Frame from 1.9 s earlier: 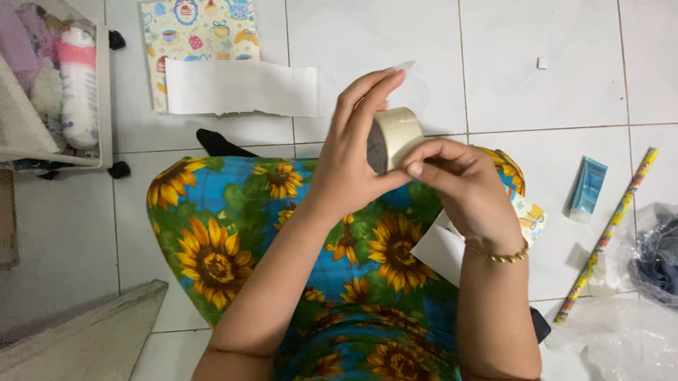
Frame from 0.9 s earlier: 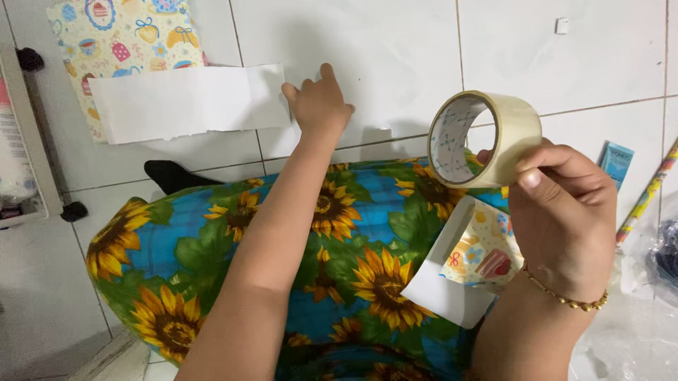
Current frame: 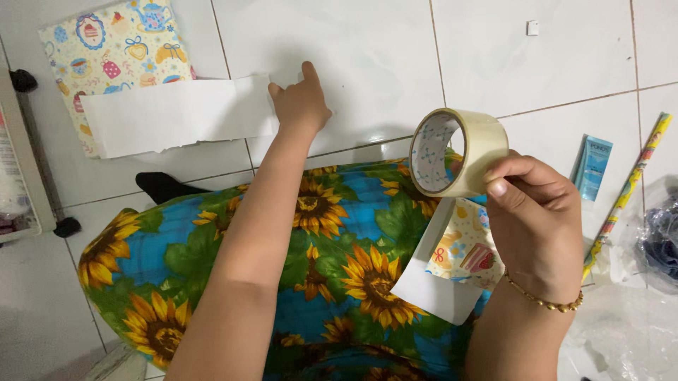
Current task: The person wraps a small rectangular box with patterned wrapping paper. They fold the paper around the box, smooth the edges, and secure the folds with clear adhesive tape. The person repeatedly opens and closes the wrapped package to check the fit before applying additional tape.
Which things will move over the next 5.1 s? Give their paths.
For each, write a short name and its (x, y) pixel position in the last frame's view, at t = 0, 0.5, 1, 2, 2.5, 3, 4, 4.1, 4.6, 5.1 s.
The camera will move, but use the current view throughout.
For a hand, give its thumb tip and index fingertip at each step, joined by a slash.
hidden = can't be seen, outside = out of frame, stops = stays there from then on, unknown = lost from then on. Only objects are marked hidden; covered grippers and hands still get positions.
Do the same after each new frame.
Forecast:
roll of clear tape: (459, 152) (455, 156) (434, 186) (408, 157) (387, 150) (392, 154) (409, 147) (409, 148) (392, 144) (376, 145)
left hand: (321, 114)/(305, 69) (293, 96)/(276, 58) (383, 179)/(394, 141) (309, 123)/(310, 108) (313, 115)/(311, 111) (305, 113)/(310, 109) (315, 113)/(314, 115) (317, 112)/(316, 114) (323, 112)/(313, 110) (325, 119)/(322, 117)
right hand: (494, 183)/(489, 178) (488, 189)/(485, 184) (429, 252)/(431, 240) (426, 199)/(426, 187) (398, 191)/(399, 179) (403, 196)/(404, 184) (424, 192)/(425, 179) (422, 192)/(424, 179) (402, 187)/(403, 175) (379, 186)/(380, 174)

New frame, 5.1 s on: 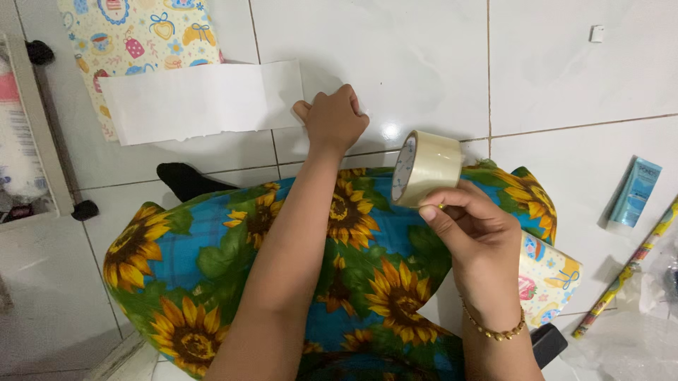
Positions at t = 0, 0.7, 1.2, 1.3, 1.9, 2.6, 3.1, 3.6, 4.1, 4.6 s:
roll of clear tape: (427, 169) (436, 167) (449, 173) (453, 179) (481, 302) (426, 331) (405, 292) (404, 301) (401, 281) (406, 285)
small thin pin: hidden (449, 205) (466, 208) (469, 214) hidden hidden (386, 316) (396, 283) (425, 286) (402, 282)
piece of clear tape: hidden hidden hidden hidden hidden hidden hidden (404, 256) (405, 238) (418, 257)
left hand: (358, 119)/(356, 117) (363, 120)/(345, 111) (353, 87)/(324, 77) (326, 65)/(299, 51) (457, 375)/(516, 326) (431, 334)/(421, 337) (405, 269)/(399, 272) (394, 253)/(384, 241) (394, 262)/(394, 235) (401, 275)/(407, 255)
right hand: (426, 213)/(429, 201) (435, 210)/(438, 199) (450, 213)/(453, 203) (454, 218)/(457, 208) (469, 359)/(473, 352) (423, 371)/(418, 370) (399, 316)/(396, 307) (405, 289)/(397, 278) (439, 290)/(439, 283) (410, 282)/(419, 283)

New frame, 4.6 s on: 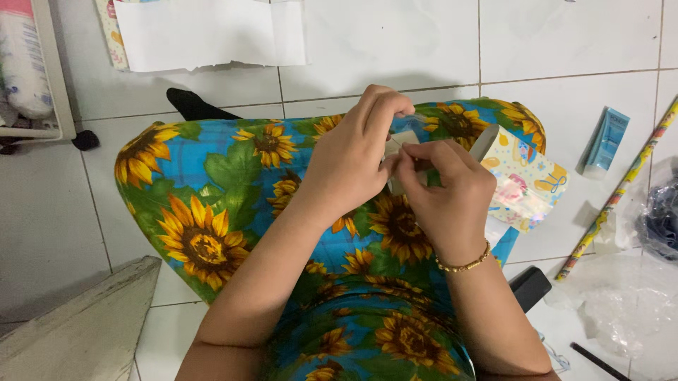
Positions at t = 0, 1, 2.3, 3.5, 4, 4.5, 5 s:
roll of clear tape: (402, 155) (405, 148) (394, 125) (393, 119) (421, 116) (473, 144) (463, 174)
small thin pin: (398, 155) hidden (383, 168) (384, 162) (405, 181) (421, 226) hidden
piece of clear tape: (413, 124) (412, 134) hidden (301, 38) (299, 36) (294, 31) (294, 31)
left hand: (396, 155)/(404, 112) (399, 142)/(410, 122) (350, 6)/(338, 5) (325, 13)/(317, 1) outside (453, 193)/(471, 132) (427, 224)/(452, 212)
right hand: (406, 155)/(413, 151) (413, 144)/(422, 147) (395, 170)/(396, 166) (393, 164)/(395, 157) (420, 182)/(420, 170) (437, 219)/(444, 211) (423, 233)/(426, 228)

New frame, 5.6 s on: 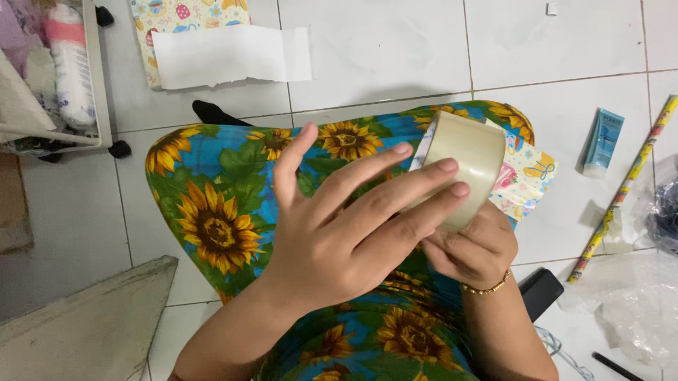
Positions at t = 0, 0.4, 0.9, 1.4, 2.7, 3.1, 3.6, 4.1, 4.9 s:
roll of clear tape: (459, 169) (450, 173) (401, 137) (402, 137) (322, 99) (332, 108) (353, 111) (349, 121) (341, 127)
left hand: (435, 215)/(467, 183) (447, 235)/(439, 191) (398, 166)/(363, 124) (390, 165)/(367, 129) (326, 123)/(302, 90) (333, 136)/(315, 109) (361, 165)/(335, 129) (371, 179)/(350, 147) (374, 175)/(348, 141)
right hand: (415, 221)/(429, 223) (410, 216)/(420, 217) (389, 189)/(382, 185) (386, 191)/(381, 184) (374, 148)/(377, 150) (377, 137)/(377, 142) (408, 145)/(466, 97) (405, 162)/(499, 131) (400, 145)/(450, 102)

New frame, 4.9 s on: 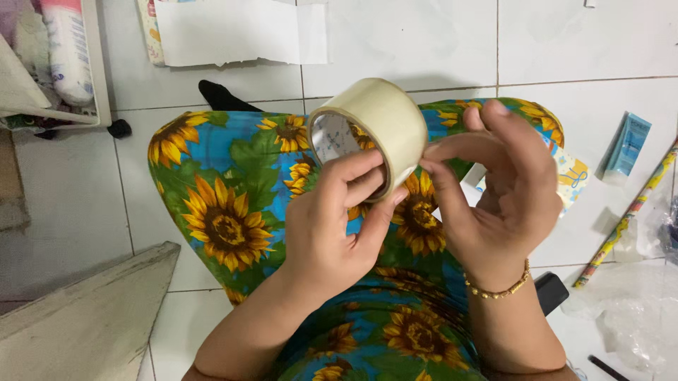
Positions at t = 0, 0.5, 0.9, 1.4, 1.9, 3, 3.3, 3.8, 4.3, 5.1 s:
roll of clear tape: (368, 138) (369, 142) (370, 140) (364, 145) (372, 128) (380, 152) (378, 159) (379, 156) (370, 133) (356, 135)
left hand: (401, 191)/(375, 154) (401, 197)/(381, 167) (397, 198)/(380, 171) (394, 198)/(376, 172) (398, 183)/(370, 142) (385, 162)/(338, 96) (389, 151)/(382, 115) (396, 165)/(371, 108) (394, 157)/(364, 114) (383, 143)/(355, 106)
right hand: (429, 158)/(497, 119) (429, 161)/(505, 117) (424, 163)/(448, 140) (426, 155)/(436, 145) (427, 159)/(447, 146) (420, 138)/(424, 133) (419, 128)/(423, 123) (414, 145)/(428, 118) (421, 143)/(413, 115) (415, 130)/(468, 48)

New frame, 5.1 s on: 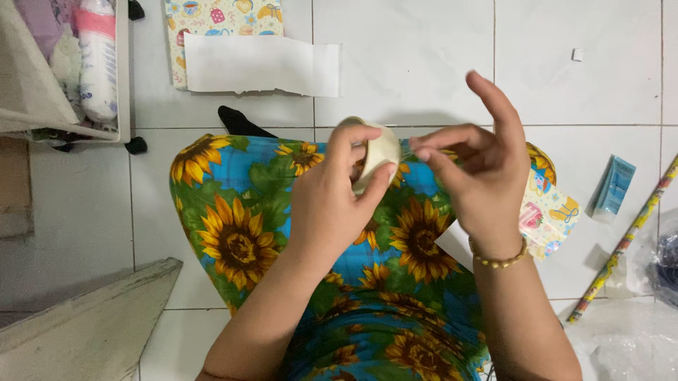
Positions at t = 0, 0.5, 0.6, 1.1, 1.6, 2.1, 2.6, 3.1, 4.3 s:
roll of clear tape: (371, 155) (370, 155) (371, 148) (366, 46) (345, 42) (347, 45) outside (421, 61) (394, 130)
piece of clear tape: (408, 149) (410, 152) (411, 149) (387, 21) (402, 46) (401, 44) (404, 15) hidden hidden
left hand: (395, 163)/(372, 129) (403, 169)/(396, 151) (405, 163)/(402, 145) (376, 43)/(364, 6) (352, 35)/(341, 16) (356, 40)/(343, 17) (404, 30)/outside (418, 121)/(422, 71) (397, 171)/(409, 157)
right hand: (423, 153)/(471, 85) (422, 165)/(420, 133) (423, 154)/(419, 138) (400, 26)/(400, 19) (409, 52)/(413, 46) (398, 56)/(405, 48) (413, 14)/outside (460, 90)/(490, 46) (430, 171)/(449, 162)

